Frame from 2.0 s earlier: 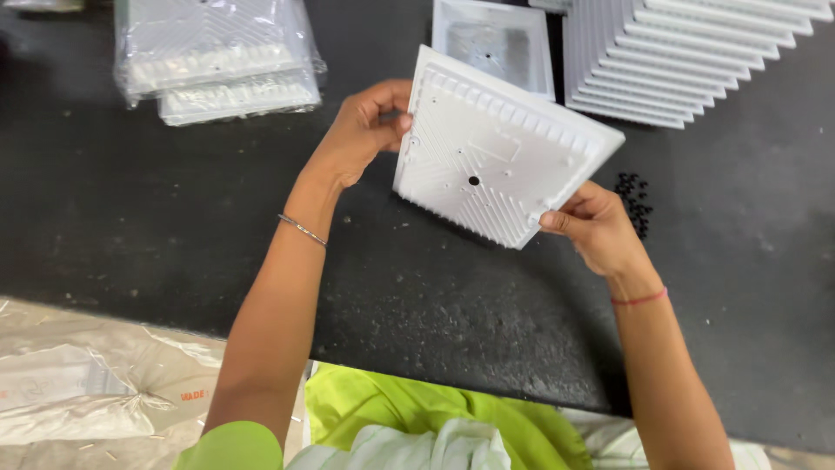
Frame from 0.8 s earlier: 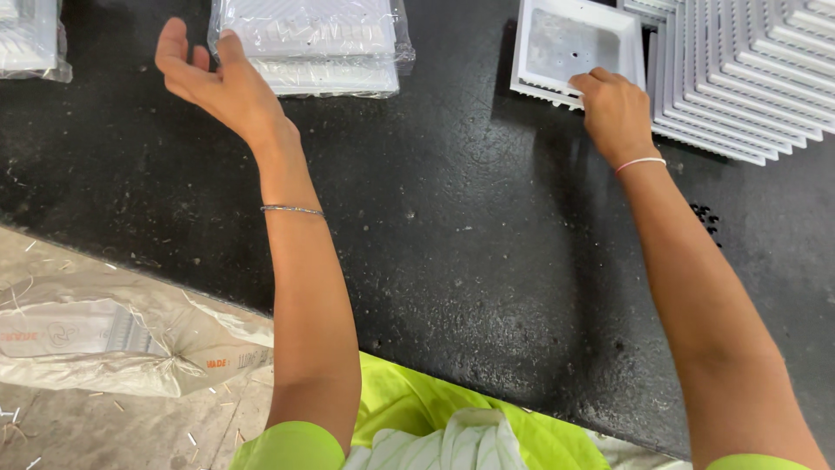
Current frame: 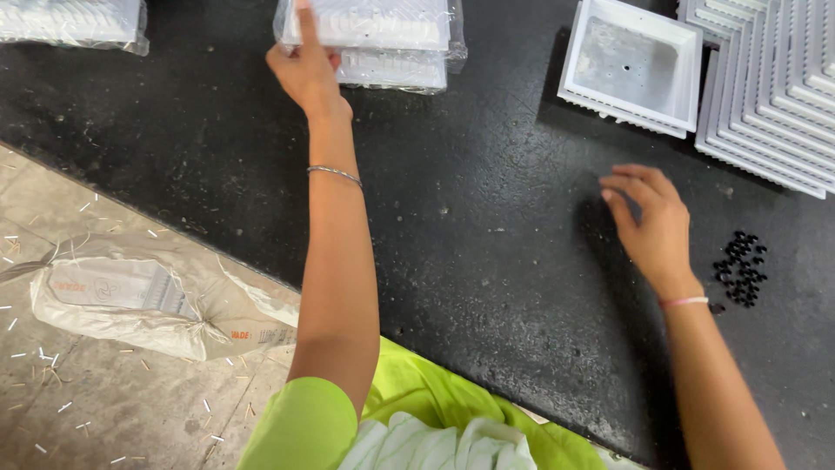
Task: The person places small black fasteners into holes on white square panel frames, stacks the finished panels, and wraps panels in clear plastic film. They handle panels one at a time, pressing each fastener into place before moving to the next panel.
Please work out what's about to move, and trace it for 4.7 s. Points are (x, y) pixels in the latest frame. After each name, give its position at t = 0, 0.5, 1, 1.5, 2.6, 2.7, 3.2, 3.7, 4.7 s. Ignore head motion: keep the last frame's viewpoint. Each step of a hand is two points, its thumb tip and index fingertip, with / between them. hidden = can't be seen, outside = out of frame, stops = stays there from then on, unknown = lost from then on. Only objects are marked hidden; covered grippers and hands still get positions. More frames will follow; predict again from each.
white square panel: (369, 18) (390, 18) (393, 14) (395, 9) (627, 164) (622, 167) (571, 185) (592, 203) (675, 249)
white square panel: hidden hidden hidden hidden (635, 243) (622, 241) (637, 217) (649, 222) (651, 257)
clear plastic bag: (370, 22) (391, 22) (390, 18) (392, 13) (591, 163) (584, 167) (545, 182) (552, 195) (566, 212)
left hand: outside/(295, 24) (304, 20)/(309, 28) (346, 11)/(329, 9) (352, 9)/(310, 15) (518, 102)/(523, 104) (512, 103)/(518, 107) (493, 98)/(496, 99) (533, 119)/(538, 87) (620, 192)/(621, 184)
right hand: (609, 193)/(608, 181) (629, 216)/(627, 204) (629, 218)/(626, 206) (622, 219)/(618, 208) (758, 202)/(662, 172) (730, 201)/(656, 175) (623, 223)/(616, 187) (632, 226)/(624, 191) (619, 234)/(628, 204)

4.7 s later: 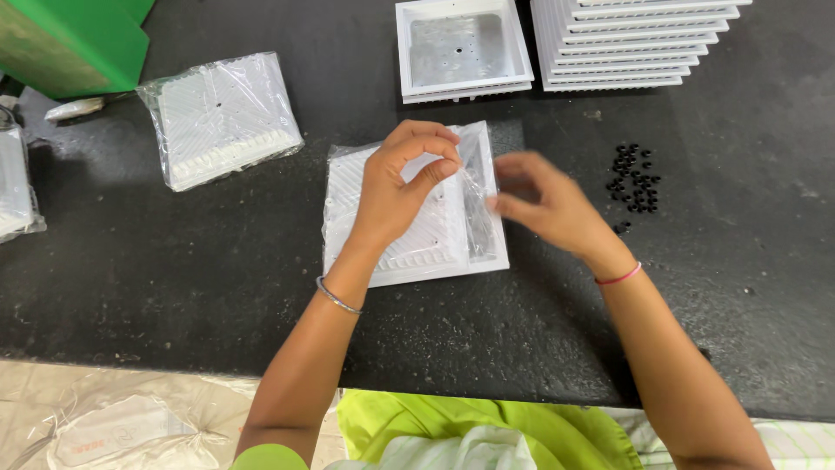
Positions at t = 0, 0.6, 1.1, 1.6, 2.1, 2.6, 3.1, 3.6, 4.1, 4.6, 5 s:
white square panel: (424, 215) (392, 208) (392, 208) (392, 208) (427, 215) (455, 194) (497, 181) (500, 182) (517, 168) (511, 170) (496, 181)
white square panel: (483, 215) (488, 222) (488, 222) (488, 222) (432, 285) (459, 260) (426, 184) (426, 185) (440, 172) (433, 177) (428, 180)
clear plastic bag: (424, 202) (429, 207) (433, 211) (435, 211) (442, 213) (382, 171) (353, 201) (344, 187) (109, 352) hidden hidden
left hand: (457, 166)/(454, 159) (477, 177)/(471, 172) (490, 184)/(484, 181) (325, 135)/(313, 124) (356, 178)/(354, 183) (310, 132)/(309, 131) (356, 184)/(341, 130) (335, 181)/(338, 169) (76, 390)/(61, 389) (297, 349)/(269, 333) (278, 341)/(253, 327)
right hand: (497, 197)/(496, 167) (519, 184)/(519, 150) (519, 200)/(514, 191) (536, 219)/(520, 217) (507, 203)/(500, 192) (535, 189)/(525, 172) (575, 168)/(562, 159) (575, 165)/(562, 157) (585, 152)/(574, 148) (591, 159)/(577, 151) (570, 172)/(558, 164)

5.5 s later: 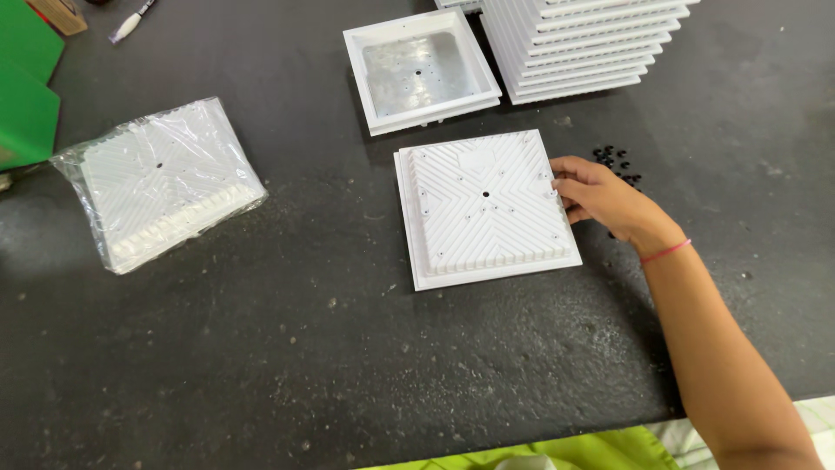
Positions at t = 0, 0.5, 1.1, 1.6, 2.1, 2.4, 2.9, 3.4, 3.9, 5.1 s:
white square panel: (487, 205) (487, 205) (487, 205) (487, 205) (482, 199) (510, 198) (511, 188) (524, 177) (488, 187) (487, 191)
white square panel: (403, 219) (403, 219) (403, 219) (403, 219) (403, 219) (421, 226) (417, 198) stops
left hand: (259, 420)/(234, 415) (249, 437)/(225, 437) (279, 469)/outside (402, 306)/(410, 296) (401, 197)/(384, 172) (420, 196)/(398, 176) (450, 213)/(409, 177) (416, 205)/(399, 164) (397, 204)/(396, 188) (402, 198)/(392, 172)
right hand: (553, 183)/(535, 176) (552, 183)/(534, 177) (544, 183)/(527, 181) (566, 172)/(549, 168) (567, 174)/(553, 172) (576, 166)/(564, 168) (589, 176)/(570, 173) (586, 155)/(588, 133) (559, 164)/(559, 161) (580, 151)/(594, 135)

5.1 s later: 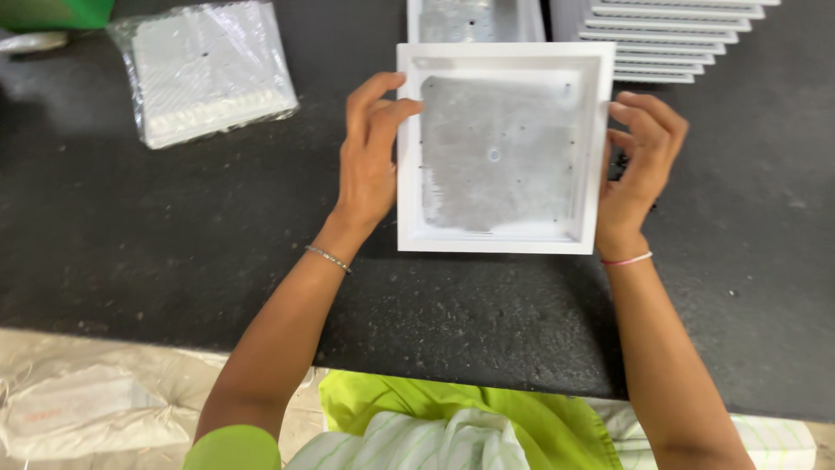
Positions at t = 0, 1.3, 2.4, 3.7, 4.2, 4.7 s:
white square panel: (501, 149) (501, 157) (523, 159) (495, 125) (485, 136) (459, 151)
left hand: (420, 139)/(415, 108) (408, 128)/(416, 116) (414, 127)/(420, 110) (409, 120)/(422, 109) (403, 125)/(413, 119) (391, 128)/(397, 125)
right hand: (602, 134)/(618, 117) (586, 140)/(586, 129) (581, 136)/(611, 110) (583, 137)/(565, 129) (577, 137)/(559, 143) (543, 171)/(530, 169)

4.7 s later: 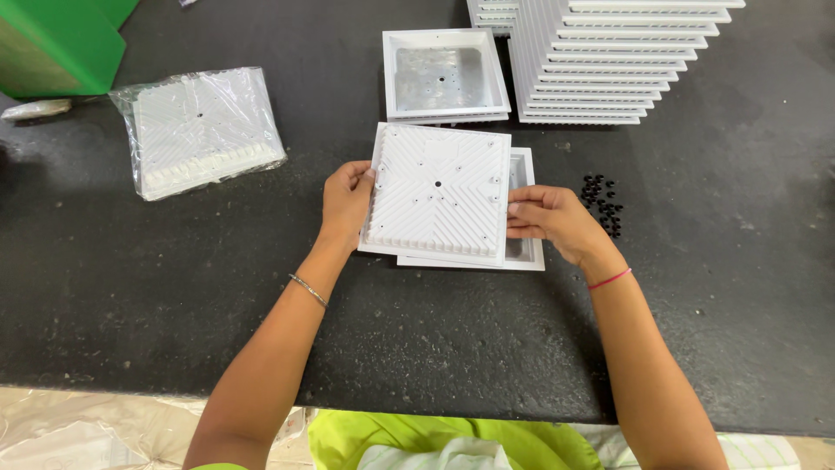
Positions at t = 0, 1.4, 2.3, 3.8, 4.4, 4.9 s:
white square panel: (437, 191) (443, 218) (445, 213) (474, 205) stops
small black fastener: hidden hidden (607, 196) (488, 182) (469, 199) (468, 199)
left hand: (373, 172)/(378, 169) (375, 198)/(379, 190) (376, 192)/(381, 183) (399, 183)/(403, 186) stops
right hand: (515, 206)/(504, 204) (558, 190)/(558, 174) (614, 197)/(619, 190) (501, 187)/(496, 174) (475, 203)/(469, 195) (476, 202)/(470, 192)

